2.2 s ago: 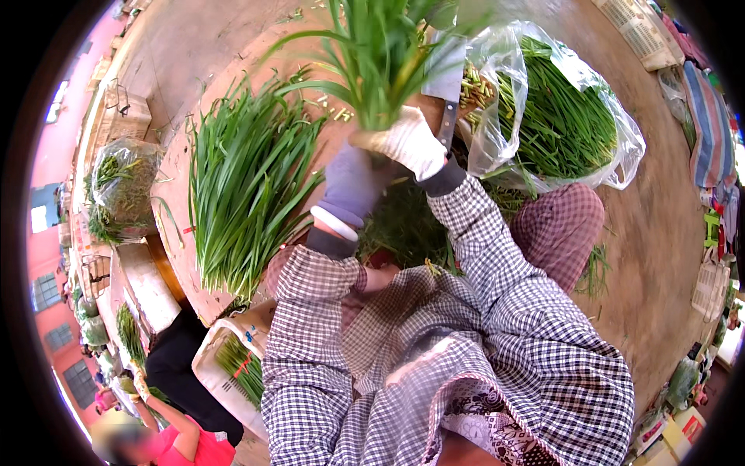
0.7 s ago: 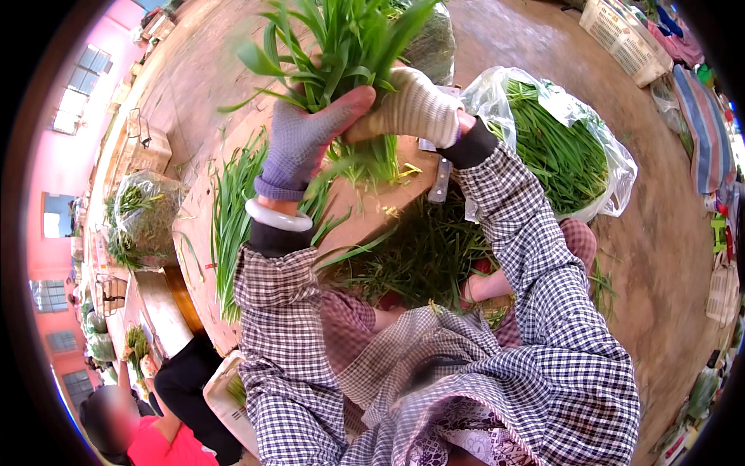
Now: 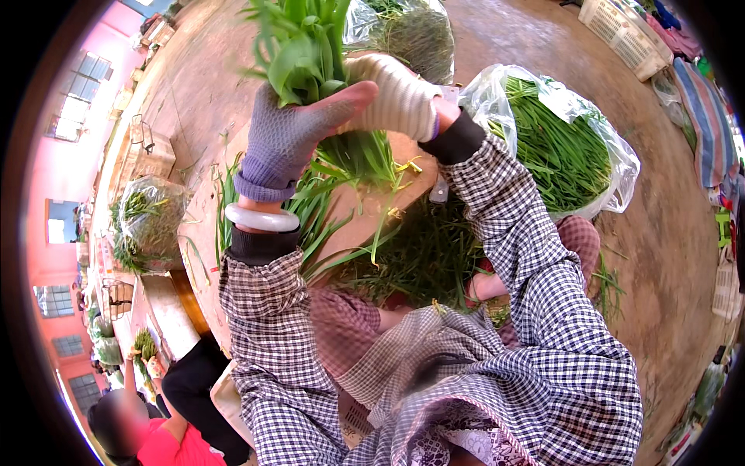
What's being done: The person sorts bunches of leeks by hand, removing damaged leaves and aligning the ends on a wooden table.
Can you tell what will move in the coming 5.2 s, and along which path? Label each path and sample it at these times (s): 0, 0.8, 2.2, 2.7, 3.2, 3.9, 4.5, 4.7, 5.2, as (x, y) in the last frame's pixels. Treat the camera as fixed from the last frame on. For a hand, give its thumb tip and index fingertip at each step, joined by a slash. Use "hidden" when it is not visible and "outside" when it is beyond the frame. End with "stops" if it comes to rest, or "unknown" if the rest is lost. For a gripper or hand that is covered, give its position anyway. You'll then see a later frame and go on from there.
bunch of green leeks: (332, 96) (296, 357) (355, 394) (329, 389) (329, 377) (327, 362) (335, 354) (336, 360) (325, 342)
left hand: (357, 88)/(347, 69) (224, 364)/(229, 356) (314, 420)/(320, 413) (287, 410)/(286, 405) (277, 399)/(281, 389) (287, 391)/(289, 378) (294, 379)/(289, 370) (296, 374)/(291, 365) (298, 371)/(299, 363)
right hand: (317, 127)/(311, 100) (433, 275)/(433, 273) (414, 290)/(414, 290) (374, 321)/(364, 300) (449, 265)/(451, 248) (387, 316)/(384, 310) (423, 295)/(420, 258) (361, 323)/(355, 306) (452, 253)/(454, 232)

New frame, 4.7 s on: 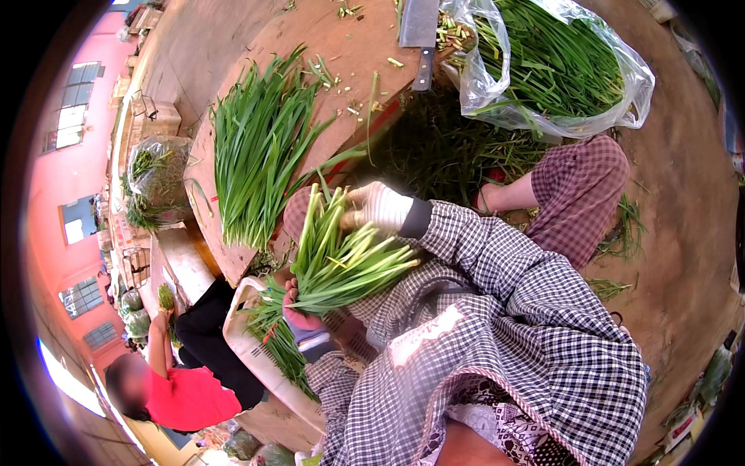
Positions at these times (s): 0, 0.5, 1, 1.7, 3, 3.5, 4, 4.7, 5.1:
bunch of green leeks: (329, 270) (328, 259) (334, 260) (336, 264) (322, 272) (339, 257) (329, 263) stops
right hand: (348, 221)/(345, 206) (450, 149)/(454, 129) (356, 202)/(354, 194) (361, 229)/(365, 200) (348, 203)/(343, 200) (422, 154)/(427, 137) (349, 206)/(343, 198) (362, 193)/(357, 190) (388, 149)/(380, 152)

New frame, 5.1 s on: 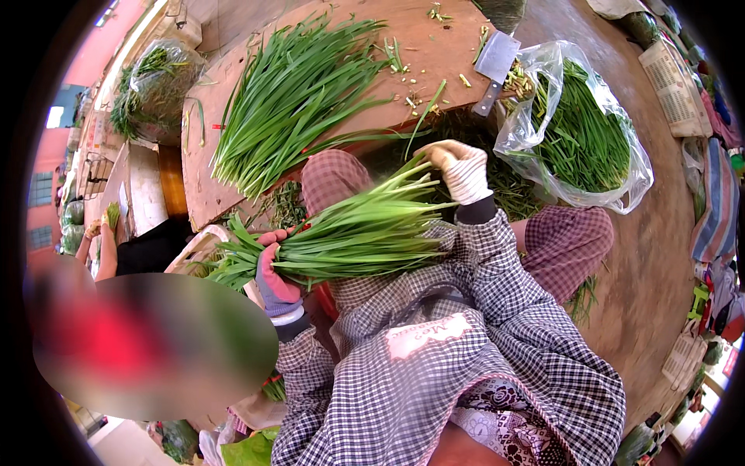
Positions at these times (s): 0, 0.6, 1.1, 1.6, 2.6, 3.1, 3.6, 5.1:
bunch of green leeks: (335, 236) (314, 244) (315, 244) (315, 240) (318, 237) (320, 231) (320, 232) (321, 240)
left hand: (271, 253)/(271, 238) (254, 267)/(251, 256) (262, 268)/(259, 257) (266, 269)/(264, 257) (282, 270)/(280, 259) (285, 269)/(284, 258) (287, 270)/(286, 258) (276, 258)/(275, 246)
right hand: (436, 150)/(426, 150) (432, 209)/(431, 175) (415, 220)/(407, 186) (461, 205)/(467, 181) (401, 233)/(397, 232) (406, 238)/(403, 227) (405, 266)/(401, 243) (376, 221)/(372, 212)

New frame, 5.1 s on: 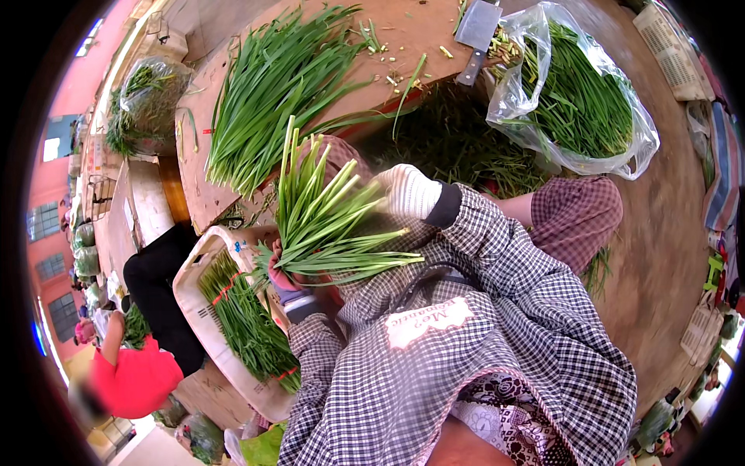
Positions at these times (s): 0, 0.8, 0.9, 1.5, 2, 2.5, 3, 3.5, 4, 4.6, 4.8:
bunch of green leeks: (320, 231) (317, 233) (317, 233) (321, 232) (303, 239) (301, 235) (304, 234) (305, 237) (301, 239) (289, 116) (443, 86)
left hand: (278, 253)/(275, 242) (278, 253)/(274, 242) (278, 253)/(275, 242) (264, 256)/(261, 244) (238, 262)/(244, 245) (237, 263)/(235, 248) (239, 263)/(237, 246) (243, 260)/(239, 249) (237, 260)/(234, 246) (232, 150)/(239, 103) (205, 175)/(214, 97)
right hand: (368, 206)/(363, 197) (396, 149)/(395, 133) (355, 149)/(351, 134) (392, 147)/(390, 150) (419, 141)/(417, 139) (377, 179)/(379, 173) (455, 160)/(457, 154) (371, 179)/(370, 177) (482, 160)/(485, 149) (310, 183)/(309, 144) (412, 96)/(411, 77)

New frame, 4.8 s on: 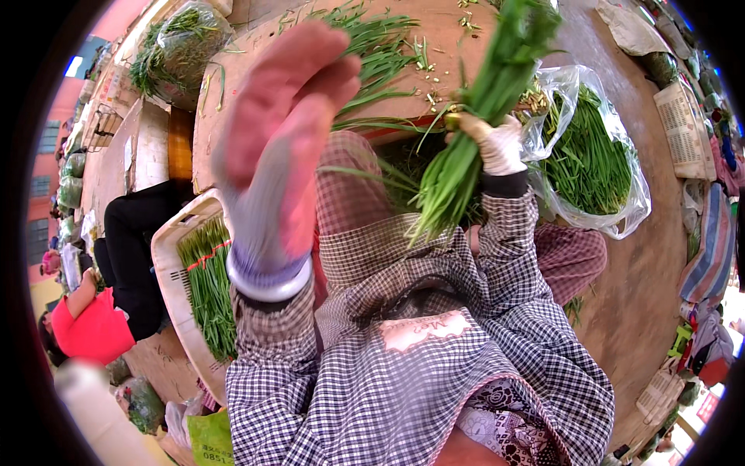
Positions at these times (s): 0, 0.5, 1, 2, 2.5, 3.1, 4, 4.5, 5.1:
bunch of green leeks: (483, 116) (505, 124) (403, 114) (409, 113) (404, 113) (404, 103) (434, 112) (435, 104) (430, 116)
left hand: (309, 106)/(328, 46) (423, 201)/(416, 163) (432, 172)/(434, 167) (423, 154)/(441, 153) (420, 158)/(443, 157) (431, 168)/(441, 164) (441, 184)/(451, 181) (448, 186)/(446, 183) (418, 164)/(449, 169)
right hand: (456, 117)/(457, 101) (497, 112)/(488, 102) (444, 148)/(445, 139) (438, 230)/(438, 233) (453, 197)/(454, 197) (426, 192)/(429, 198) (446, 167)/(443, 164) (415, 184)/(445, 148) (457, 166)/(461, 161)

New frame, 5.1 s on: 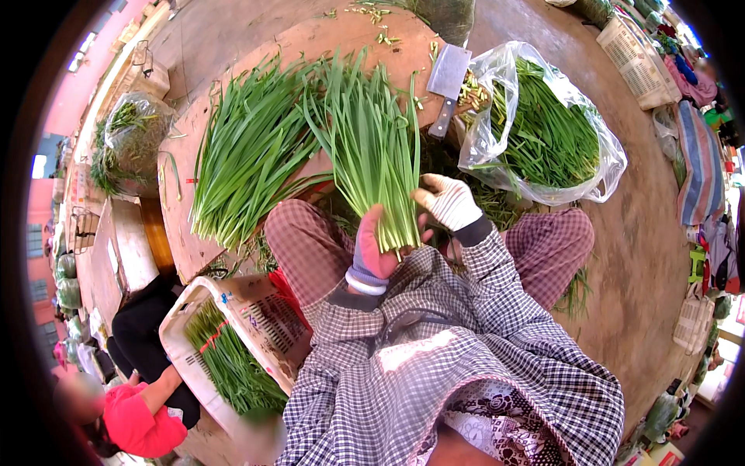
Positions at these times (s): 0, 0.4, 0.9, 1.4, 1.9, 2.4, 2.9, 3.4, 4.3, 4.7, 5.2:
right hand: (415, 194)/(418, 185) (395, 220)/(406, 214) (391, 226)/(401, 221) (399, 207)/(404, 207) (389, 229)/(401, 226) (396, 221)/(399, 221) (393, 196)/(405, 197) (389, 212)/(392, 204) (399, 226)/(406, 223) (399, 219)/(408, 216) (520, 170)/(515, 168)

